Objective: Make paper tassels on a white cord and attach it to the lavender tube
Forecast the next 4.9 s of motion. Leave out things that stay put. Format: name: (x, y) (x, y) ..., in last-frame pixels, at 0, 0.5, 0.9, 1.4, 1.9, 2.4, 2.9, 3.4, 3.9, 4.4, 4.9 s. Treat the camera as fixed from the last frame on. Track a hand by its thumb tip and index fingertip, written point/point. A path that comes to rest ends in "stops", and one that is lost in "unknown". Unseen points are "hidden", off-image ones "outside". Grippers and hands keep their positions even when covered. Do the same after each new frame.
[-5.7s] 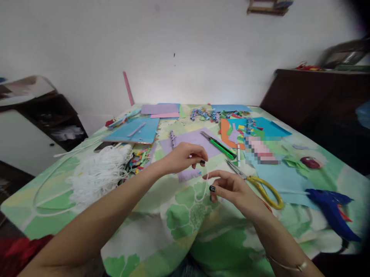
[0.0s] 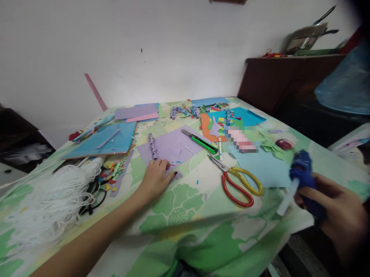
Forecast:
blue hot glue gun: (304, 178) (228, 180) (225, 170) (232, 181) (242, 188) (252, 195) (253, 196) (254, 197) (256, 198) (256, 197) (255, 194)
fringed lavender paper strip: (173, 175) (151, 173) (141, 179) stops
left hand: (174, 172)/(172, 169) (150, 168)/(149, 171) (178, 171)/(180, 173) (190, 196)/(197, 189) (191, 195)/(201, 187) (187, 198)/(197, 187) stops
right hand: (296, 188)/(296, 187) (231, 195)/(228, 187) (223, 177)/(219, 183) (226, 185)/(222, 181) unknown

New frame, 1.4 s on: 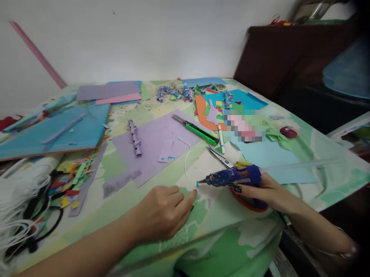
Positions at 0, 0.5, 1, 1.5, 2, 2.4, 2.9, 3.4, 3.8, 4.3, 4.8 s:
blue hot glue gun: (237, 178) (241, 182) (246, 186) (246, 187) (247, 188) (248, 188) (247, 187) (247, 185) (245, 186) (241, 185) (245, 186)

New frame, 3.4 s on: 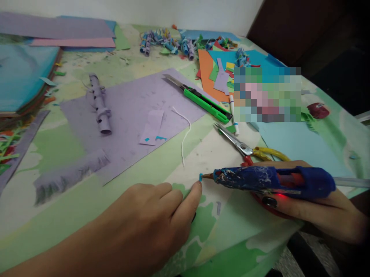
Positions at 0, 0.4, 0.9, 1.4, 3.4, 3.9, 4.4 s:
right hand: (264, 197)/(255, 169) (269, 200)/(259, 168) (266, 200)/(256, 178) (268, 199)/(256, 172) (269, 199)/(256, 170) (266, 200)/(252, 173) unknown

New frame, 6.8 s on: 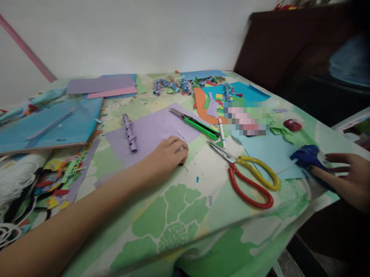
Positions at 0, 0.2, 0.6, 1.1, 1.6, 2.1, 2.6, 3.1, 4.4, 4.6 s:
short white cord: (186, 142) (183, 143) (184, 154) (193, 177) (194, 178) (194, 178) (194, 177) (194, 176) hidden hidden
left hand: (182, 158)/(183, 164) (181, 162)/(186, 169) (187, 168)/(190, 176) (189, 172)/(191, 179) (190, 176)/(189, 181) (191, 178)/(189, 182) (190, 178)/(189, 182) (190, 178)/(189, 181) (186, 178)/(191, 185) (189, 182)/(187, 187)

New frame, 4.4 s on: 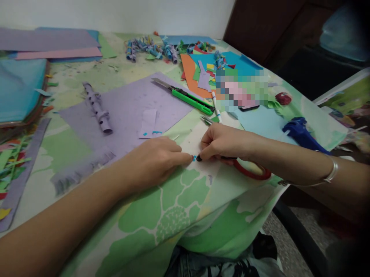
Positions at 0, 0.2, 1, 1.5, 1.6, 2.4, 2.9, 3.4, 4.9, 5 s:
short white cord: hidden hidden (172, 145) (173, 145) (173, 145) (186, 160) (177, 161) (167, 161) (164, 167) (164, 167)
tiny blue paper piece: (195, 158) (195, 158) (194, 158) (195, 159) (194, 159) (194, 158) (189, 162) (187, 161) (177, 169) (179, 169)
left hand: (182, 159)/(187, 166) (185, 162)/(183, 168) (186, 166)/(192, 160) (180, 165)/(189, 161) (179, 165)/(189, 161) (175, 164)/(188, 162) (170, 158)/(184, 160) (169, 167)/(177, 160) (168, 170)/(167, 172) (167, 169)/(167, 169)
right hand: (202, 158)/(211, 158) (203, 158)/(211, 159) (208, 167)/(198, 160) (206, 173)/(204, 177) (206, 174)/(205, 179) (266, 187)/(268, 191) (269, 191)/(268, 193) (293, 199)/(295, 204) (219, 183)/(218, 178) (219, 181)/(216, 175)

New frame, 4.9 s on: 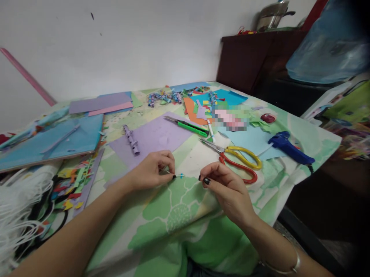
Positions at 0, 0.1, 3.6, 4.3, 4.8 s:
short white cord: (172, 174) (172, 174) (174, 165) stops
blue hot glue gun: (288, 147) (288, 147) (237, 123) (229, 144) (229, 151)
tiny blue paper piece: (181, 175) (182, 175) (181, 163) stops
left hand: (174, 176)/(174, 178) (174, 176)/(174, 176) (172, 164)/(174, 168) (170, 167)/(174, 164) (172, 169)/(180, 166)
right hand: (205, 179)/(204, 175) (205, 178)/(202, 174) (219, 132)/(216, 139) (206, 146)/(207, 149) (205, 154)/(199, 154)

